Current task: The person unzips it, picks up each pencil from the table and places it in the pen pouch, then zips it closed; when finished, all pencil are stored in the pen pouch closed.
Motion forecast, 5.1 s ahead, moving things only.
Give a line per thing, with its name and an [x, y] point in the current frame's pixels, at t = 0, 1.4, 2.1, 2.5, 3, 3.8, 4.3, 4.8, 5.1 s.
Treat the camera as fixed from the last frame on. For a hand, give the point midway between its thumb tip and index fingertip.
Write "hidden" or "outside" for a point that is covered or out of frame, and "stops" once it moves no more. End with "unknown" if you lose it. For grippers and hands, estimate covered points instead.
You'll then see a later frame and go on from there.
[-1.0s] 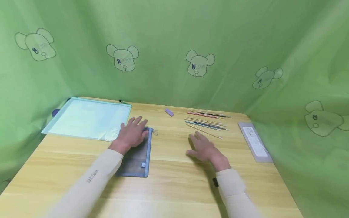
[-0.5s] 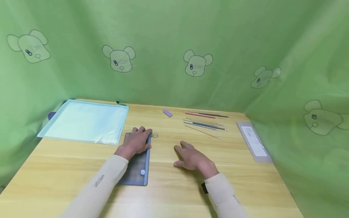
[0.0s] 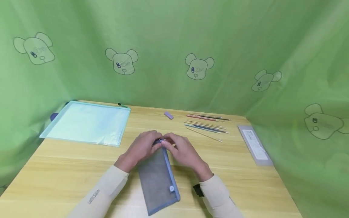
blue-gray mesh pen pouch: [157, 176] [169, 157] [169, 156] [168, 156] [158, 150] [159, 147] [158, 147] [159, 155] [158, 158]
left hand: [173, 143] [165, 133] [163, 137] [161, 137] [147, 135] [144, 134] [147, 134] [151, 138] [152, 137]
right hand: [170, 139] [171, 133] [170, 136] [172, 137] [182, 140] [201, 143] [183, 142] [179, 144] [175, 150]

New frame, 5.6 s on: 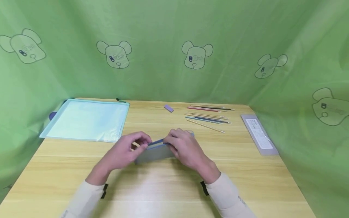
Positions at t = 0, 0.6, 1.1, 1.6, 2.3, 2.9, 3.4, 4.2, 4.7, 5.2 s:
blue-gray mesh pen pouch: [158, 151] [156, 149] [152, 147] [140, 149] [140, 148] [141, 148] [141, 147] [140, 147] [140, 146] [147, 148]
yellow pencil: [206, 127] [206, 127] [206, 127] [206, 127] [202, 128] [198, 137] [194, 142] [186, 146] [171, 146] [160, 148]
left hand: [158, 143] [163, 137] [152, 136] [151, 138] [152, 138] [154, 138] [156, 138] [156, 137] [156, 136] [163, 138]
right hand: [174, 144] [173, 144] [175, 153] [184, 142] [213, 128] [207, 138] [203, 143] [194, 145] [180, 146] [165, 138]

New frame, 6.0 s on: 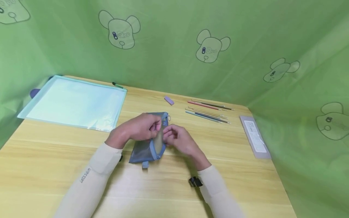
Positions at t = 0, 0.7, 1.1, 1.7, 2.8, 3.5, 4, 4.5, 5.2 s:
light blue pencil: [203, 117] [203, 117] [203, 118] [198, 132] [190, 137] [181, 140] [169, 137] hidden hidden
right hand: [173, 136] [218, 123] [218, 122] [209, 134] [199, 140] [193, 144] [178, 137] [166, 137] [182, 133]

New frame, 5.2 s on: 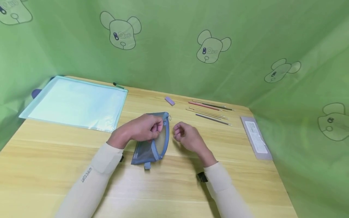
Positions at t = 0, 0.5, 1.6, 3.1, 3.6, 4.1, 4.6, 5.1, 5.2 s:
dark blue pencil: [213, 119] [213, 119] [210, 122] [194, 142] [191, 144] [185, 144] [174, 145] [163, 146] [162, 145]
right hand: [183, 133] [209, 124] [220, 123] [201, 139] [197, 141] [192, 141] [181, 139] [169, 133] [169, 133]

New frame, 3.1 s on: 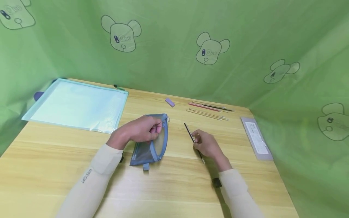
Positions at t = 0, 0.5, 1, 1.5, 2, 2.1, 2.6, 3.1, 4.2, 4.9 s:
dark blue pencil: [194, 142] [191, 145] [184, 144] [174, 145] [163, 146] [162, 145] hidden hidden hidden hidden
yellow pencil: [206, 115] [206, 115] [206, 115] [206, 115] [206, 115] [206, 115] [206, 115] [206, 115] [206, 124] [196, 136]
right hand: [201, 140] [198, 142] [192, 142] [181, 140] [169, 134] [169, 133] [170, 132] [207, 123] [218, 124] [204, 136]

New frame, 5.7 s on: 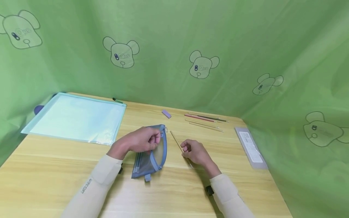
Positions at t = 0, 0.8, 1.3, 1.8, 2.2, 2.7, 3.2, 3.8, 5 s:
yellow pencil: [182, 150] [182, 151] [176, 154] [166, 152] hidden hidden hidden hidden hidden
yellow pencil: [206, 127] [206, 127] [206, 127] [206, 127] [206, 127] [206, 127] [206, 127] [203, 127] [191, 149]
right hand: [190, 150] [192, 150] [185, 153] [173, 145] [168, 146] [196, 136] [214, 128] [213, 131] [199, 147]

